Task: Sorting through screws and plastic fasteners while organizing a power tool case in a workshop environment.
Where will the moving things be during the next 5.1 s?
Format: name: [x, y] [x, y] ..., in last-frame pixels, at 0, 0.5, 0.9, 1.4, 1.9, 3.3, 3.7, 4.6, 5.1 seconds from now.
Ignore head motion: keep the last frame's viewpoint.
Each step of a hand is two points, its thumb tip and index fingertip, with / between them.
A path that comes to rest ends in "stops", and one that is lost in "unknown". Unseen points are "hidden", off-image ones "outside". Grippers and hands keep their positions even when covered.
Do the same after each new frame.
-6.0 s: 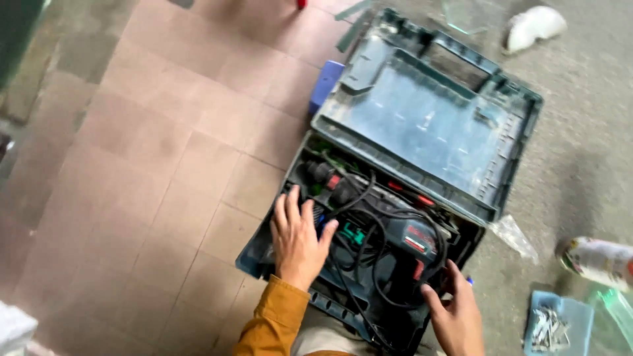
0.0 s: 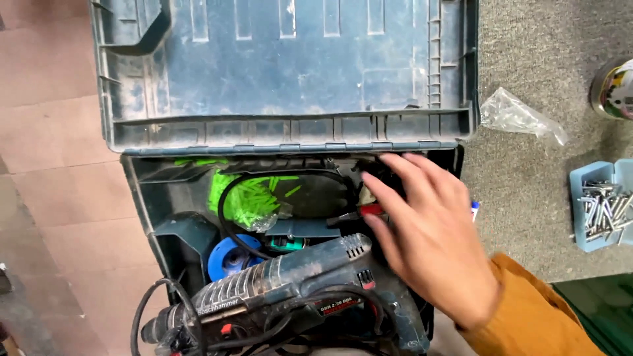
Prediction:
black and silver pen: hidden [362, 189] [370, 215] [368, 221] [437, 211] [473, 189] stops
Bosch corded hammer drill: [292, 295] [290, 288] [309, 291] stops
bunch of L-shaped screw hooks: hidden hidden hidden hidden hidden [224, 227] [221, 216] [206, 222] [207, 201]
right hand: [369, 217]/[366, 179] [372, 222]/[363, 195] [382, 244]/[384, 246] [387, 238]/[381, 239] [439, 227]/[433, 196] [287, 213]/[277, 166] [300, 208]/[299, 168] [316, 213]/[297, 165] [319, 211]/[292, 165]

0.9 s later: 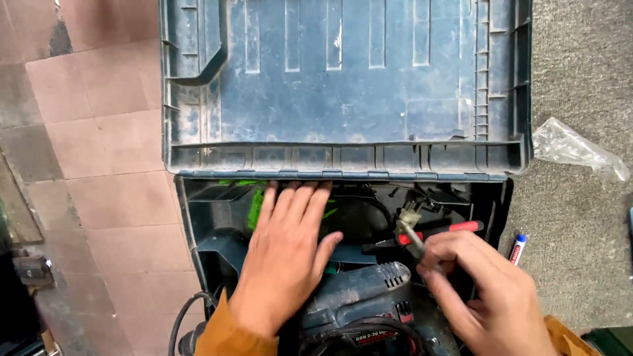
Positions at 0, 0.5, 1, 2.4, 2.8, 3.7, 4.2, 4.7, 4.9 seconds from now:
black and silver pen: [412, 237] [409, 242] [490, 236] [531, 213] stops
bunch of L-shaped screw hooks: hidden hidden hidden [268, 243] [264, 232] [247, 235] [250, 216] [213, 227] [206, 226]
left hand: [341, 234]/[328, 190] [324, 221]/[327, 194] [330, 215]/[333, 191] [260, 254]/[267, 235] [256, 241]/[268, 230] [239, 230]/[248, 233] [261, 215]/[266, 220] [208, 210]/[234, 208] [195, 222]/[219, 208]
right hand: [426, 270]/[429, 272] [429, 263]/[423, 263] [490, 255]/[481, 220] [325, 230]/[318, 183] [336, 225]/[337, 185] [352, 231]/[334, 182] [356, 229]/[330, 181] [355, 226]/[335, 184] [355, 224]/[336, 183]

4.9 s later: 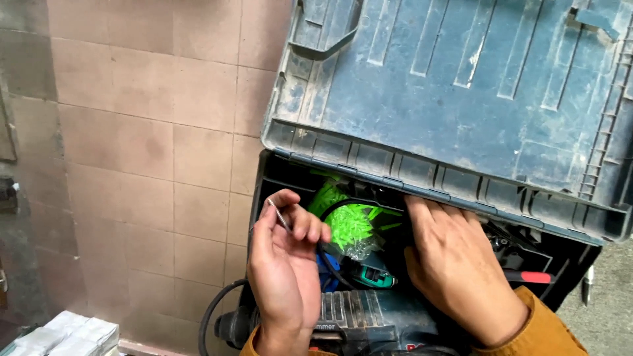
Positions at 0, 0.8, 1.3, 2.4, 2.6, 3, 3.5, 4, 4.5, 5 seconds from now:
bunch of L-shaped screw hooks: [280, 216] [272, 213] [362, 266] [335, 251] [336, 251] [345, 250] outside outside outside outside
left hand: [269, 208]/[297, 200] [269, 211]/[284, 203] [347, 262]/[376, 257] [334, 243]/[348, 258] [334, 245]/[346, 258] [349, 250]/[359, 223] outside/[555, 339] outside outside outside
right hand: [416, 247]/[407, 201] [396, 223]/[400, 200] [367, 289]/[366, 273] [466, 257]/[456, 211] [468, 280]/[452, 262] [467, 302]/[453, 270] outside outside outside outside

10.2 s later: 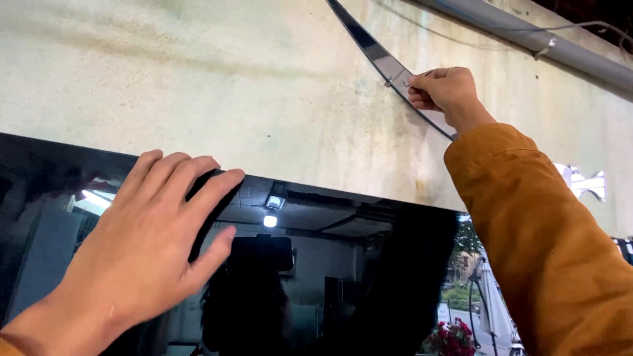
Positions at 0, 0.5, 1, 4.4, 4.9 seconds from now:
left hand: [234, 232]/[239, 176] [241, 237]/[247, 180] [241, 245]/[248, 188] unknown

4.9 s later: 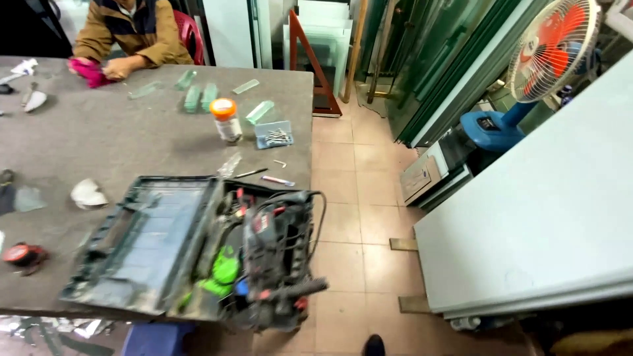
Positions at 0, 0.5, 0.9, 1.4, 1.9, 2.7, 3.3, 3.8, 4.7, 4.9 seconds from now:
bunch of L-shaped screw hooks: hidden [421, 203] [364, 144] [284, 174] [285, 171] [288, 166] [283, 154] [274, 112] [275, 105] [275, 101]

